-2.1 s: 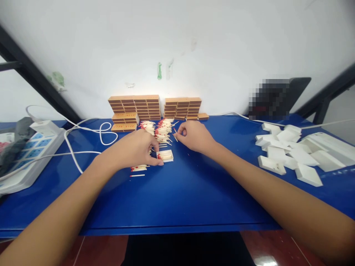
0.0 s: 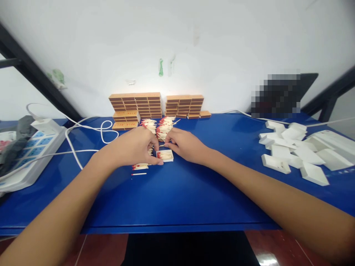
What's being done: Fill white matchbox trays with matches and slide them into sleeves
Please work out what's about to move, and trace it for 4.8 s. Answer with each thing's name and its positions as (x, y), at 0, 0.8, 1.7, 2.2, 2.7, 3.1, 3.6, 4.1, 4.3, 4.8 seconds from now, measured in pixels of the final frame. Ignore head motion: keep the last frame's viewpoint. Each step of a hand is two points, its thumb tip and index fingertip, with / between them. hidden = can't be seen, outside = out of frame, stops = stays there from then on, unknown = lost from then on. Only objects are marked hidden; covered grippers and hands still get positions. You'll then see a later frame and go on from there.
red-tipped match: hidden (167, 143) (167, 144) (165, 150) hidden hidden hidden hidden hidden hidden
red-tipped match: hidden hidden hidden hidden hidden hidden (164, 141) (168, 143) (165, 147) (164, 151)
right hand: (167, 144)/(167, 146) (172, 142)/(174, 144) (171, 143)/(174, 145) (171, 149)/(173, 151) (169, 142)/(169, 143) (166, 141)/(165, 143) (167, 141)/(166, 143) (173, 141)/(174, 142) (172, 144)/(172, 146) (170, 148)/(170, 152)

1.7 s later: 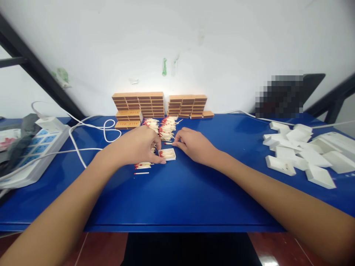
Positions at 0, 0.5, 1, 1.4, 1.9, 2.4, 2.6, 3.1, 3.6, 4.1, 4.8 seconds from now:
red-tipped match: hidden hidden hidden hidden (167, 141) (171, 143) (168, 147) (167, 150) hidden hidden hidden
right hand: (174, 143)/(176, 145) (174, 149)/(176, 151) (171, 142)/(171, 143) (169, 140)/(167, 143) (170, 140)/(168, 143) (176, 141)/(177, 142) (175, 144)/(175, 146) (173, 148)/(172, 151) (173, 151)/(171, 154) (175, 147)/(172, 151) (171, 139)/(173, 142)

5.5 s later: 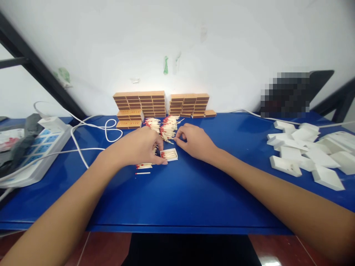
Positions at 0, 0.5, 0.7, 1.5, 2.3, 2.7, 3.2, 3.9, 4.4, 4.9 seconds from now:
right hand: (177, 138)/(179, 140) (182, 139)/(183, 141) (179, 143)/(181, 146) (172, 142)/(174, 145) (173, 140)/(174, 143) (175, 145)/(176, 146) (183, 143)/(185, 146) (176, 149)/(176, 153) (174, 145)/(175, 148) (170, 142)/(173, 145)

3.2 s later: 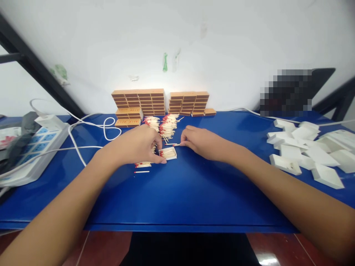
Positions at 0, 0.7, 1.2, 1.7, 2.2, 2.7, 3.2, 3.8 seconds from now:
red-tipped match: (176, 146) (169, 149) hidden hidden hidden hidden hidden hidden
red-tipped match: hidden hidden hidden hidden (166, 143) (166, 146) (167, 150) hidden
right hand: (182, 142)/(184, 145) (175, 147)/(176, 152) (173, 143)/(175, 146) (169, 140)/(173, 144) (171, 142)/(173, 145) (168, 146)/(171, 147) (172, 148)/(174, 151) (171, 139)/(172, 141)

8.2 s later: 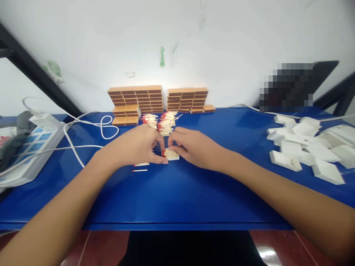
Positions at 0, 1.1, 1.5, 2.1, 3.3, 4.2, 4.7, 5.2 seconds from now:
white matchbox tray with matches: (170, 154) (170, 153) (171, 153) (171, 137) (170, 126) (170, 128) hidden hidden
orange matchbox sleeve: (209, 108) (209, 108) (209, 108) (206, 105) (184, 121) (170, 128) (122, 109) (115, 116)
left hand: (167, 163)/(161, 155) (166, 162)/(161, 155) (167, 162)/(162, 156) (168, 142)/(164, 138) (172, 133)/(166, 127) (171, 134)/(168, 126) (127, 112)/(116, 108) (123, 118)/(110, 117)
right hand: (173, 148)/(173, 150) (173, 143)/(174, 144) (214, 101)/(216, 107) (210, 103)/(214, 111) (187, 119)/(191, 122) (180, 127)/(174, 126) (192, 120)/(189, 120) (195, 120)/(191, 122)

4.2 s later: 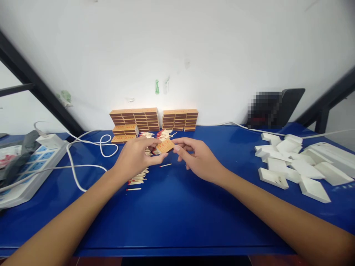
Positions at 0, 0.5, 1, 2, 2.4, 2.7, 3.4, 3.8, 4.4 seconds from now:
orange matchbox sleeve: (165, 147) (123, 129) (116, 135) (117, 135) (116, 136) (114, 136) (114, 136) (114, 136) hidden
empty white matchbox tray: (267, 149) (267, 149) (267, 149) (267, 149) (267, 149) (267, 149) (267, 149) (220, 144) (156, 137)
left hand: (165, 154)/(163, 145) (126, 132)/(117, 128) (123, 138)/(112, 135) (121, 139)/(110, 129) (127, 127)/(122, 122) (151, 141)/(149, 136) (156, 144)/(154, 143) (157, 145)/(155, 142) (158, 143)/(154, 135)
right hand: (173, 148)/(168, 145) (185, 139)/(182, 140) (187, 139)/(184, 141) (189, 141)/(187, 145) (197, 136)/(194, 140) (206, 130)/(204, 132) (265, 143)/(270, 143) (259, 132)/(258, 135) (165, 137)/(163, 139)

